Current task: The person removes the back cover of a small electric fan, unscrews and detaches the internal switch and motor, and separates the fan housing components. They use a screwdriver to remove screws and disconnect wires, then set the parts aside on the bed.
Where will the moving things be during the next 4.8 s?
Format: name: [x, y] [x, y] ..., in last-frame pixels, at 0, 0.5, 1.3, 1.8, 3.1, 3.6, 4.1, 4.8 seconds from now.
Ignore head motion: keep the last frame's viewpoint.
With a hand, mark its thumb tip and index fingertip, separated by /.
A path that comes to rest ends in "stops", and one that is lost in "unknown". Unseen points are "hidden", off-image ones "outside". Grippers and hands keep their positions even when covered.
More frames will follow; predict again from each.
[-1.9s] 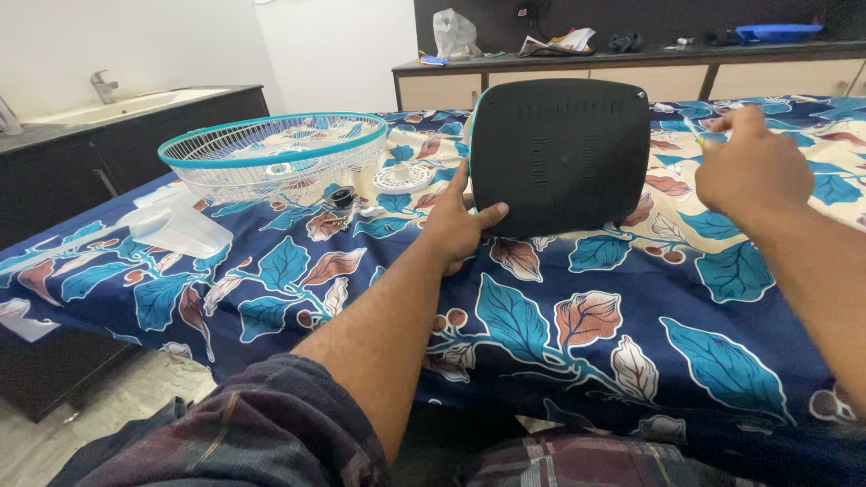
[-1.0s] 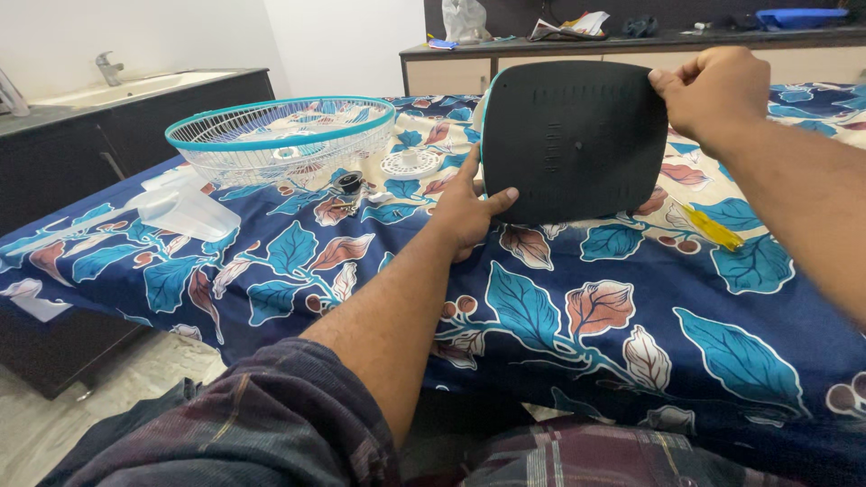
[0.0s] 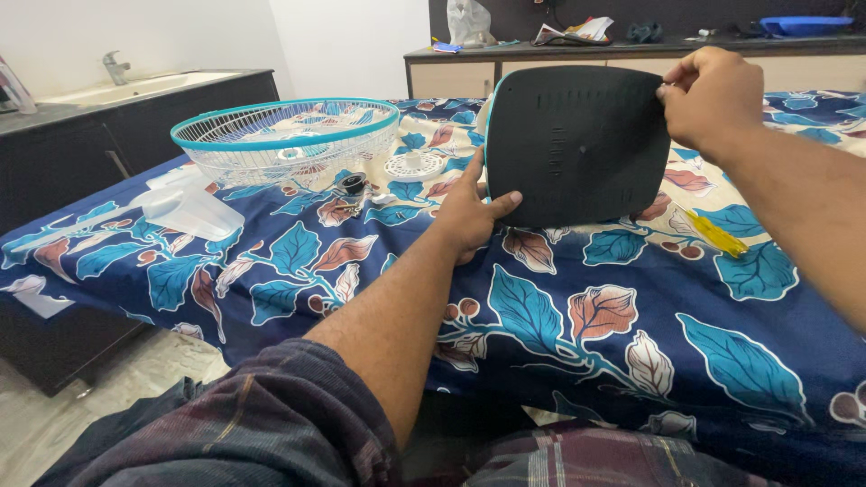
black plastic base cover: [578, 146] [578, 146] [578, 146] [578, 146] [578, 146] [568, 144] [579, 151] [597, 143]
teal fan base housing: [487, 119] [487, 119] [487, 119] [487, 119] hidden hidden hidden [553, 226]
small silver screw: [664, 85] [663, 82] [558, 226] [544, 216] hidden hidden hidden hidden
left hand: [517, 197]/[481, 146] [518, 197]/[483, 147] [517, 185]/[490, 145] [537, 203]/[523, 212] [400, 201]/[386, 198] [504, 193]/[468, 184] [515, 197]/[473, 193] [517, 190]/[474, 180]
right hand: [659, 89]/[670, 88] [663, 85]/[670, 90] [562, 205]/[559, 212] [548, 223]/[545, 218] [605, 177]/[622, 166] [631, 185]/[645, 178] [612, 203]/[643, 200] [614, 188]/[675, 185]

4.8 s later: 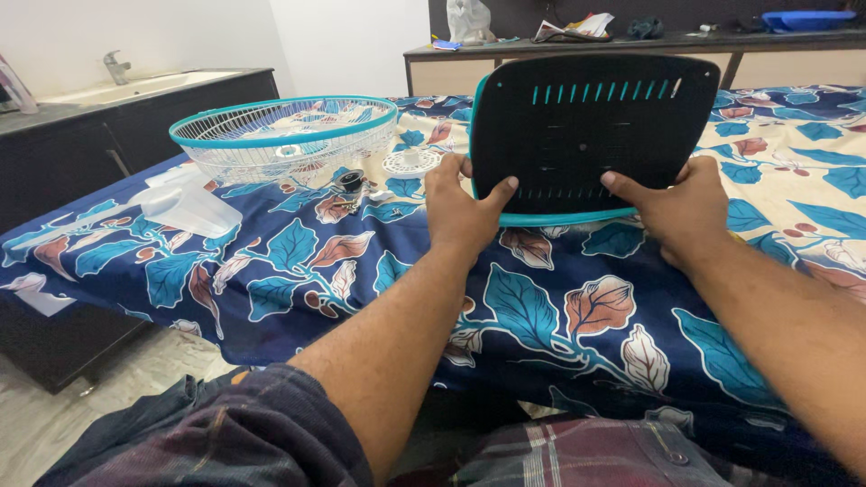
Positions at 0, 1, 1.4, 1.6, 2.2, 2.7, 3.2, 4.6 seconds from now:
black plastic base cover: [590, 135] [820, 152] [820, 183] [821, 200] stops
teal fan base housing: [548, 219] [573, 144] [575, 144] [573, 143] [576, 144] [576, 144] [576, 144] [579, 137]
yellow-handled screwdriver: [718, 226] [718, 226] [718, 226] [718, 226] [718, 185] [717, 143] [629, 211] [551, 230]
left hand: [512, 184]/[470, 174] [490, 198]/[470, 139] [492, 199]/[471, 140] [493, 198]/[472, 140] [498, 194]/[487, 158] [500, 181]/[503, 179] [521, 202]/[518, 188] [522, 206]/[519, 190]
right hand: [608, 182]/[668, 178] outside/[788, 164] [817, 141]/[771, 135] [765, 145]/[766, 142] [725, 204]/[734, 190] [725, 144]/[718, 149] [621, 194]/[616, 185] [539, 207]/[529, 215]

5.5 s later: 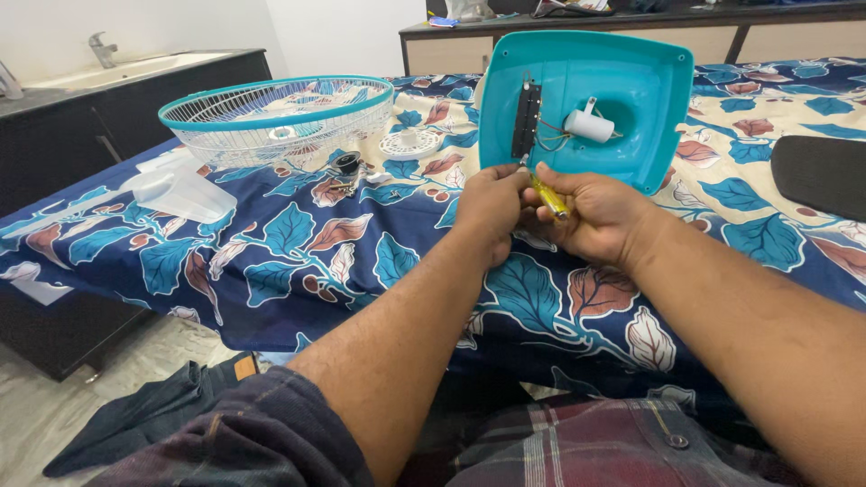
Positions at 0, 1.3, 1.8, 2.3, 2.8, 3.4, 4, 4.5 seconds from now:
teal fan base housing: [585, 112] [578, 113] [567, 113] [573, 113] [560, 111] [573, 111] stops
yellow-handled screwdriver: [548, 196] [533, 193] [525, 194] [534, 187] [536, 182] [535, 183] [531, 179] [525, 178]
right hand: [545, 165]/[530, 184] [540, 176]/[521, 191] [546, 184]/[519, 189] [541, 171]/[519, 191] [552, 167]/[524, 178] [550, 156]/[527, 186] [547, 167]/[533, 183] [549, 171]/[523, 183]

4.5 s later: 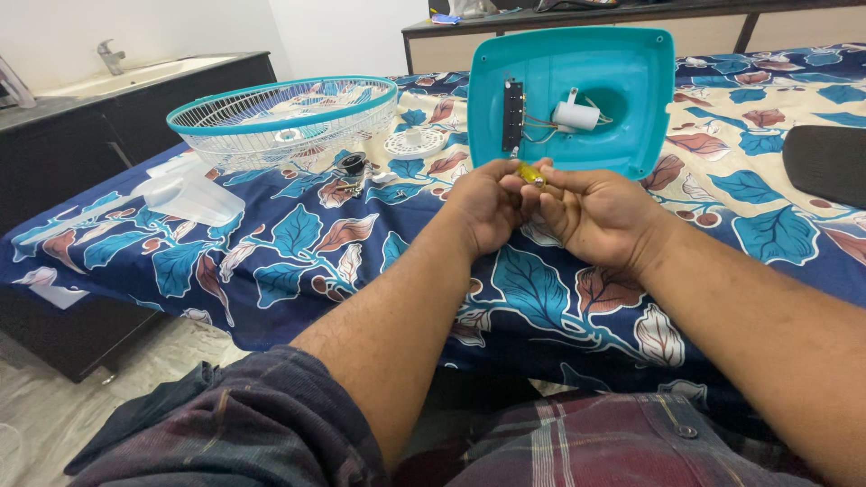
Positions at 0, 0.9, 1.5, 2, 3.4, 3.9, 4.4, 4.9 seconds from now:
teal fan base housing: [571, 104] [590, 105] [589, 105] [585, 104] [591, 106] [578, 105] stops
yellow-handled screwdriver: [529, 173] [556, 173] [558, 175] [558, 178] [546, 199] [534, 185] [520, 189] [522, 190]
left hand: [518, 160]/[542, 168] [529, 166]/[538, 162] [527, 166]/[533, 161] [531, 172]/[530, 160] [531, 160]/[541, 166] [520, 162]/[537, 166] stops
right hand: [553, 166]/[527, 178] [569, 163]/[545, 162] [568, 164]/[552, 159] [567, 166]/[550, 163] [525, 186]/[536, 192] [551, 176]/[517, 191] [528, 196]/[517, 204] [528, 191]/[523, 202]

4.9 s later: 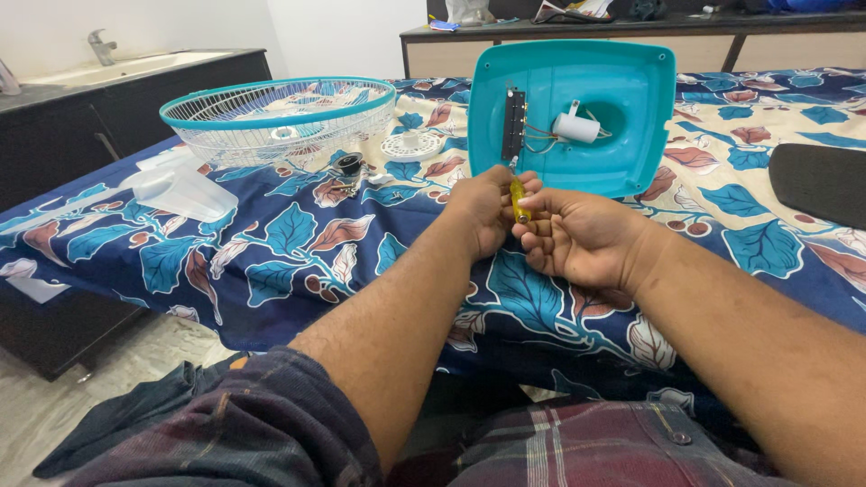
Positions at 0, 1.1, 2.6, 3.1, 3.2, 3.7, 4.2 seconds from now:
yellow-handled screwdriver: [518, 198] [514, 193] [511, 190] [510, 191] [513, 194] [530, 182] [565, 184]
left hand: [513, 173]/[530, 174] [513, 167]/[526, 174] [512, 168]/[538, 169] [511, 167]/[518, 177] [510, 165]/[518, 178] [474, 159]/[438, 140] [518, 168]/[487, 174]
right hand: [525, 199]/[519, 210] [520, 197]/[521, 212] [520, 197]/[515, 207] [517, 195]/[513, 205] [525, 187]/[510, 199] [542, 179]/[532, 193] [575, 178]/[578, 197]

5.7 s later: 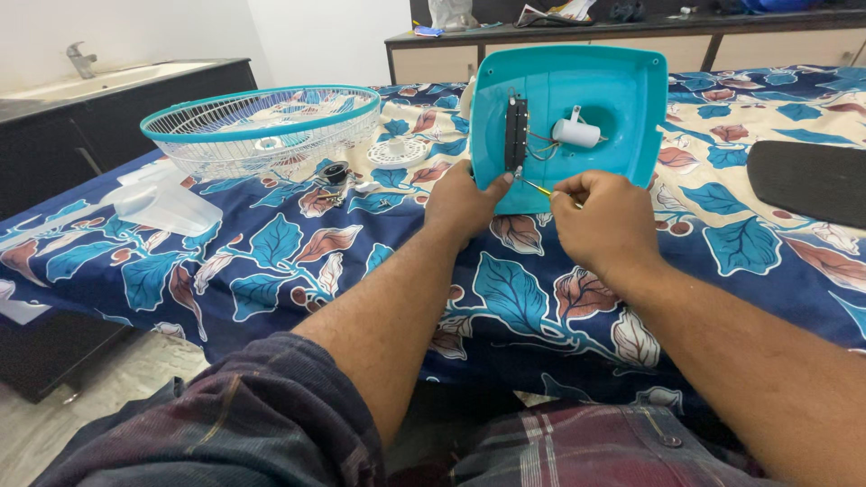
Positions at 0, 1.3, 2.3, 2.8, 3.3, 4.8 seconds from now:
yellow-handled screwdriver: [552, 195] [557, 197] [658, 165] stops
left hand: [511, 178]/[485, 177] [512, 179]/[484, 179] [512, 188]/[511, 172] [503, 178]/[497, 184] [504, 183]/[506, 175] [510, 175]/[495, 190]
right hand: [557, 196]/[561, 195] [548, 205]/[559, 186] [633, 180]/[646, 191] [631, 183]/[655, 189] [631, 183]/[656, 190] [634, 184]/[652, 199]

